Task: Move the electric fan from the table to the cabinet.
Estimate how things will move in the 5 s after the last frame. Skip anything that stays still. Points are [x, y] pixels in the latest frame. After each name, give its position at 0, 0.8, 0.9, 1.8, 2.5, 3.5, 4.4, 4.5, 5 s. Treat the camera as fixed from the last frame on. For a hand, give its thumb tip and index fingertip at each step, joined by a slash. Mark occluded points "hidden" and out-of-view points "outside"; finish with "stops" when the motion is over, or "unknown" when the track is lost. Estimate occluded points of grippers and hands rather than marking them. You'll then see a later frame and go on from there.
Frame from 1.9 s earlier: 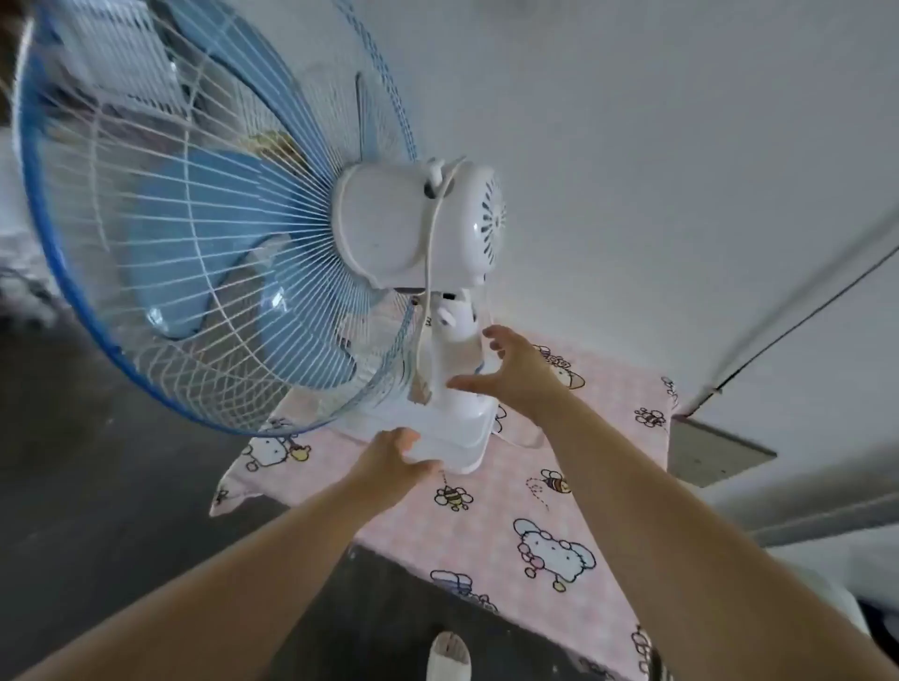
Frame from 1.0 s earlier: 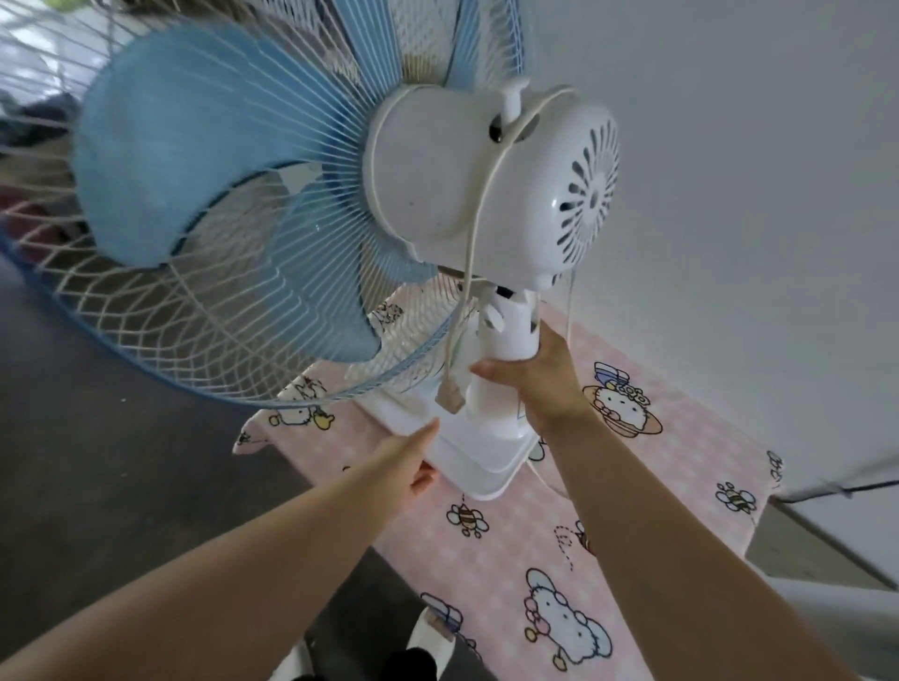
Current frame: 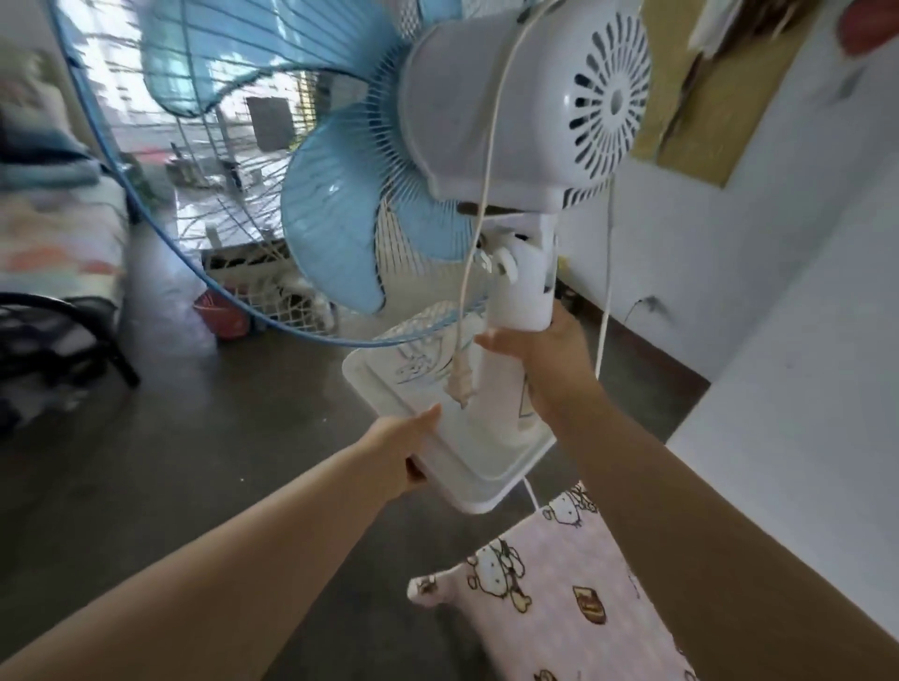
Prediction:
white and blue electric fan: [421, 197] [246, 78] [257, 73] [306, 37] [345, 42] [378, 40] [394, 41] [393, 42] [386, 38]
white power cord with plug: [478, 232] [282, 95] [288, 85] [319, 40] [348, 48] [382, 44] [399, 44] [398, 45] [389, 40]
left hand: [447, 411]/[437, 410] [290, 234]/[288, 249] [300, 218]/[299, 233] [323, 130]/[324, 143] [370, 115]/[370, 126] [386, 95]/[386, 104] [405, 83]/[402, 91] [404, 83]/[403, 92] [391, 77]/[388, 84]
right hand: [479, 339]/[498, 303] [274, 163]/[294, 149] [286, 152]/[302, 140] [316, 82]/[329, 78] [362, 76]/[368, 69] [384, 66]/[388, 60] [404, 62]/[407, 58] [404, 63]/[406, 59] [391, 56]/[394, 54]

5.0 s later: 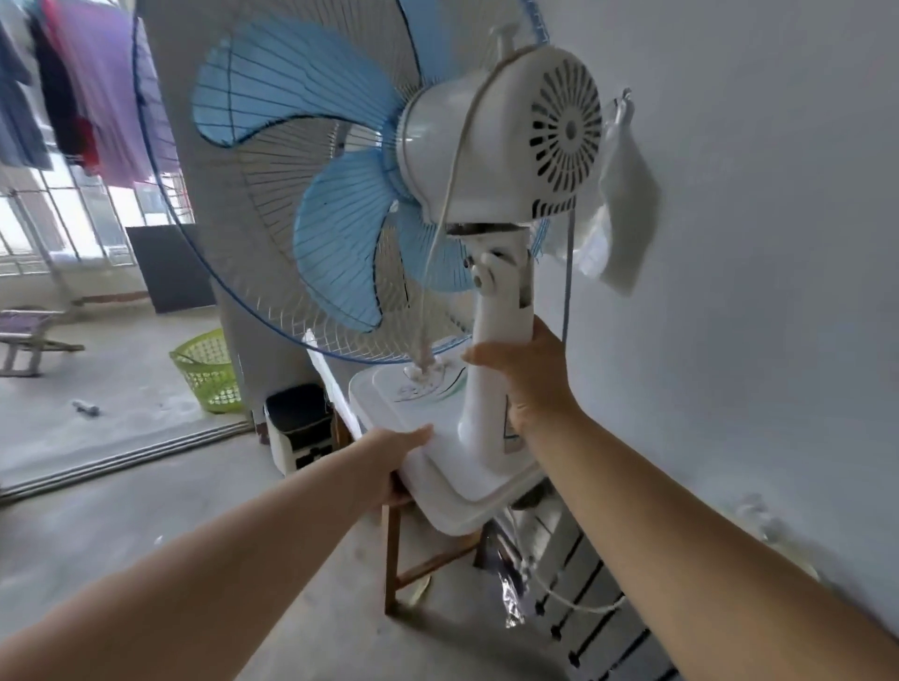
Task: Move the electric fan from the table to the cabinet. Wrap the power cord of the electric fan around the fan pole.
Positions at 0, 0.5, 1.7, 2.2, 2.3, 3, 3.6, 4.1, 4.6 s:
white and blue electric fan: [424, 213] [394, 203] [334, 276] [348, 283] [344, 282] [354, 268] [364, 270] [362, 273] [358, 285]
white power cord with plug: [441, 225] [423, 216] [380, 264] [396, 273] stops
left hand: [443, 429]/[421, 440] [421, 346]/[415, 357] [406, 340]/[408, 353] [397, 350]/[398, 373] [396, 348]/[397, 372] [411, 338]/[402, 349] [419, 229]/[402, 200] [413, 246]/[393, 213] [416, 238]/[382, 223]
right hand: [461, 358]/[481, 326] [433, 287]/[442, 271] [406, 301]/[397, 285] [406, 312]/[397, 304] [404, 310]/[396, 303] [412, 308]/[418, 289] [417, 287]/[425, 273] [413, 285]/[417, 271] [412, 292]/[404, 275]

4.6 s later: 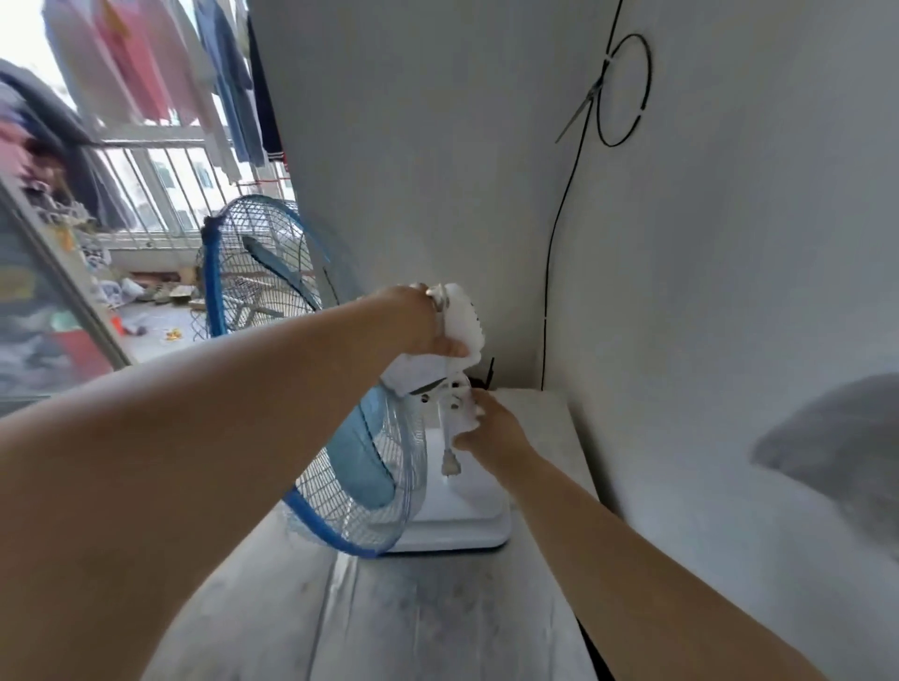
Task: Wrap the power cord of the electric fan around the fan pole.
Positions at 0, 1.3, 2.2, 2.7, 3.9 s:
white and blue electric fan: [400, 382] [394, 383] [395, 382] [396, 380] [380, 387]
left hand: [469, 354]/[428, 304] [434, 382]/[421, 291] [432, 378]/[422, 296] [435, 376]/[424, 300] [421, 382]/[413, 297]
right hand: [458, 439]/[461, 395] [467, 414]/[462, 419] [439, 406]/[454, 425] [450, 388]/[448, 410] [442, 396]/[446, 419]

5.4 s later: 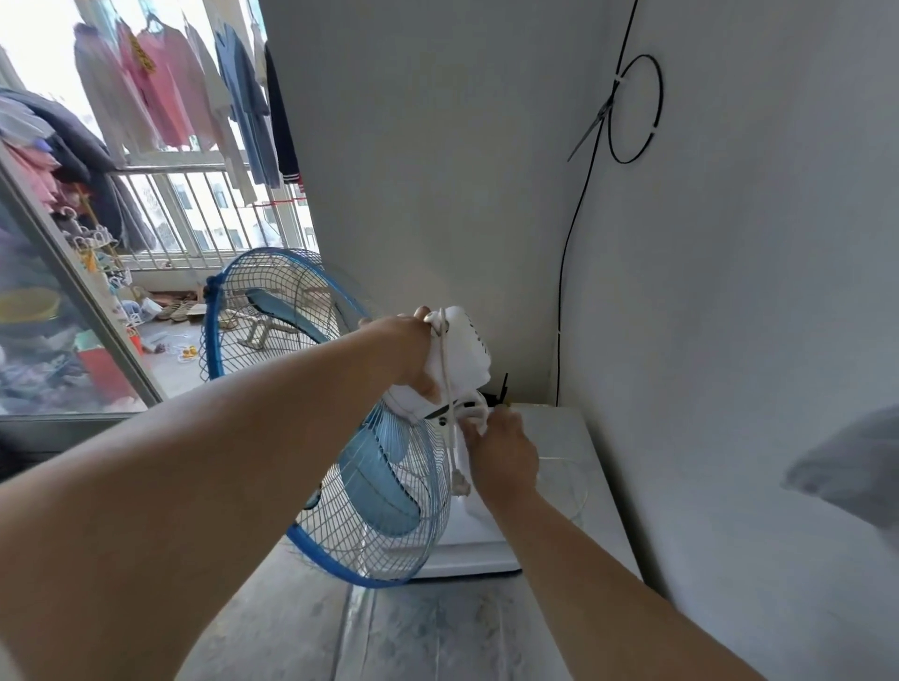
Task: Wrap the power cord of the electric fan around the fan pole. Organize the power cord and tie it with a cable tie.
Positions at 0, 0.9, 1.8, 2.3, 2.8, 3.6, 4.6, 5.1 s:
white and blue electric fan: [400, 407] [399, 406] [392, 406] [394, 403] [382, 410] stops
white power cord with plug: [451, 407] [451, 407] [451, 407] [460, 374] [555, 388] [576, 535] [558, 600] [539, 595]
left hand: [440, 404]/[426, 321] [439, 404]/[426, 318] [443, 409]/[429, 322] [430, 328]/[429, 257] [556, 383]/[550, 366] [545, 547]/[548, 577] [535, 554]/[551, 583] [537, 544]/[558, 582]
right hand: [464, 418]/[484, 434] [472, 428]/[467, 433] [448, 415]/[454, 410] [457, 351]/[459, 357] [557, 363]/[560, 376] [622, 548]/[621, 487] [589, 544]/[575, 552] [550, 555]/[558, 556]

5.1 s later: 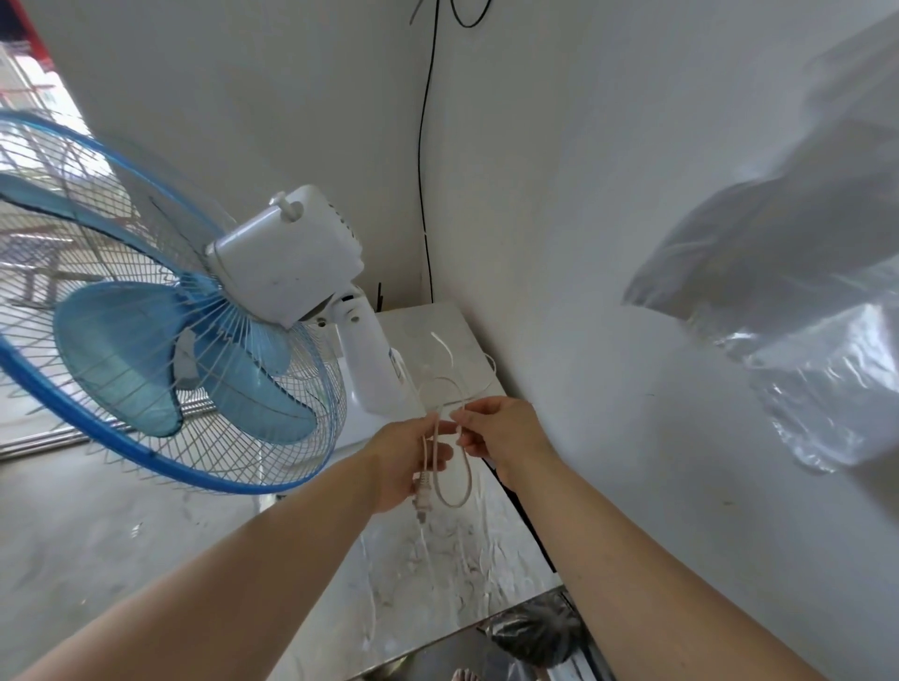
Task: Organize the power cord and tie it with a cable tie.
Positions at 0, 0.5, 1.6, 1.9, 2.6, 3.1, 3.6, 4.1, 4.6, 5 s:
white power cord with plug: [447, 449] [444, 443] [427, 429] [402, 402] [419, 391] [417, 423] [418, 423] [429, 443] [431, 420] [434, 419]
left hand: [438, 410]/[460, 437] [424, 411]/[448, 430] [430, 408]/[419, 445] [394, 396]/[402, 427] [399, 361]/[417, 392] [400, 363]/[410, 399] [408, 391]/[414, 412] [436, 415]/[442, 440] [443, 414]/[445, 441] [444, 430]/[439, 453]
right hand: [451, 416]/[458, 415] [457, 409]/[458, 409] [464, 397]/[448, 362] [451, 353]/[448, 350] [414, 351]/[425, 359] [447, 397]/[452, 400] [434, 416]/[430, 398] [438, 420]/[434, 419] [452, 419]/[438, 409] [452, 408]/[445, 406]

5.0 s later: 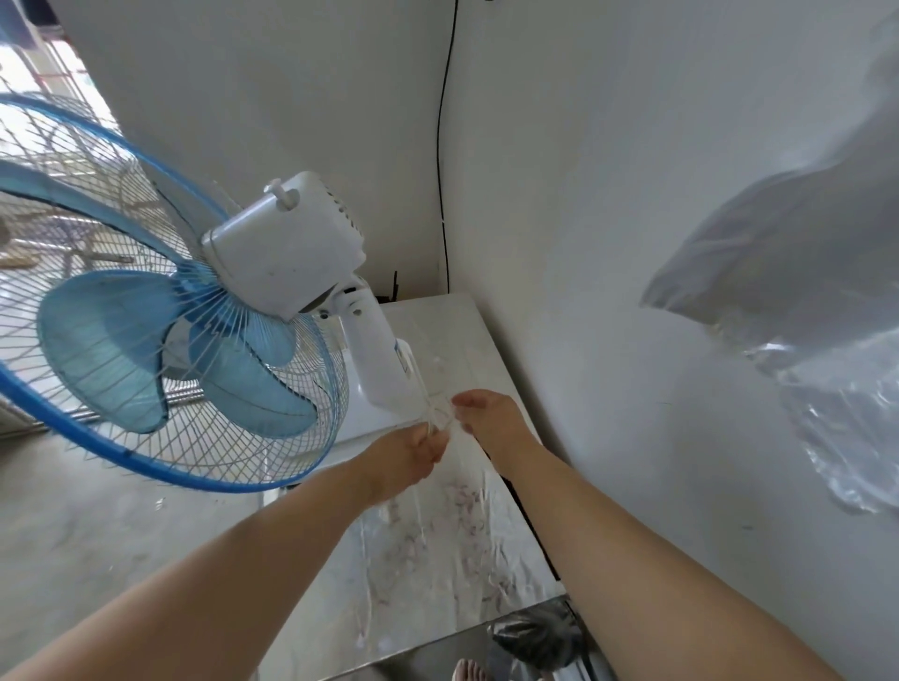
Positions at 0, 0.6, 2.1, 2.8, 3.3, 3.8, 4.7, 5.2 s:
white power cord with plug: [435, 418] [484, 423] [475, 431] [442, 442] [433, 454] [430, 457] [426, 463] [424, 446]
black cable tie strap: [523, 513] [523, 513] [523, 513] [522, 493] [512, 508] [495, 510] [488, 498] [451, 489]
left hand: [445, 430]/[438, 454] [473, 441]/[465, 413] [487, 440]/[495, 467] [441, 455]/[450, 472] [435, 473]/[444, 484] [429, 472]/[439, 483] [423, 476]/[432, 490] [426, 469]/[433, 487]
right hand: [456, 407]/[449, 404] [486, 419]/[481, 423] [482, 447]/[481, 464] [507, 452]/[515, 463] [503, 472]/[514, 473] [502, 513]/[486, 508] [488, 521]/[485, 518] [434, 450]/[422, 454]

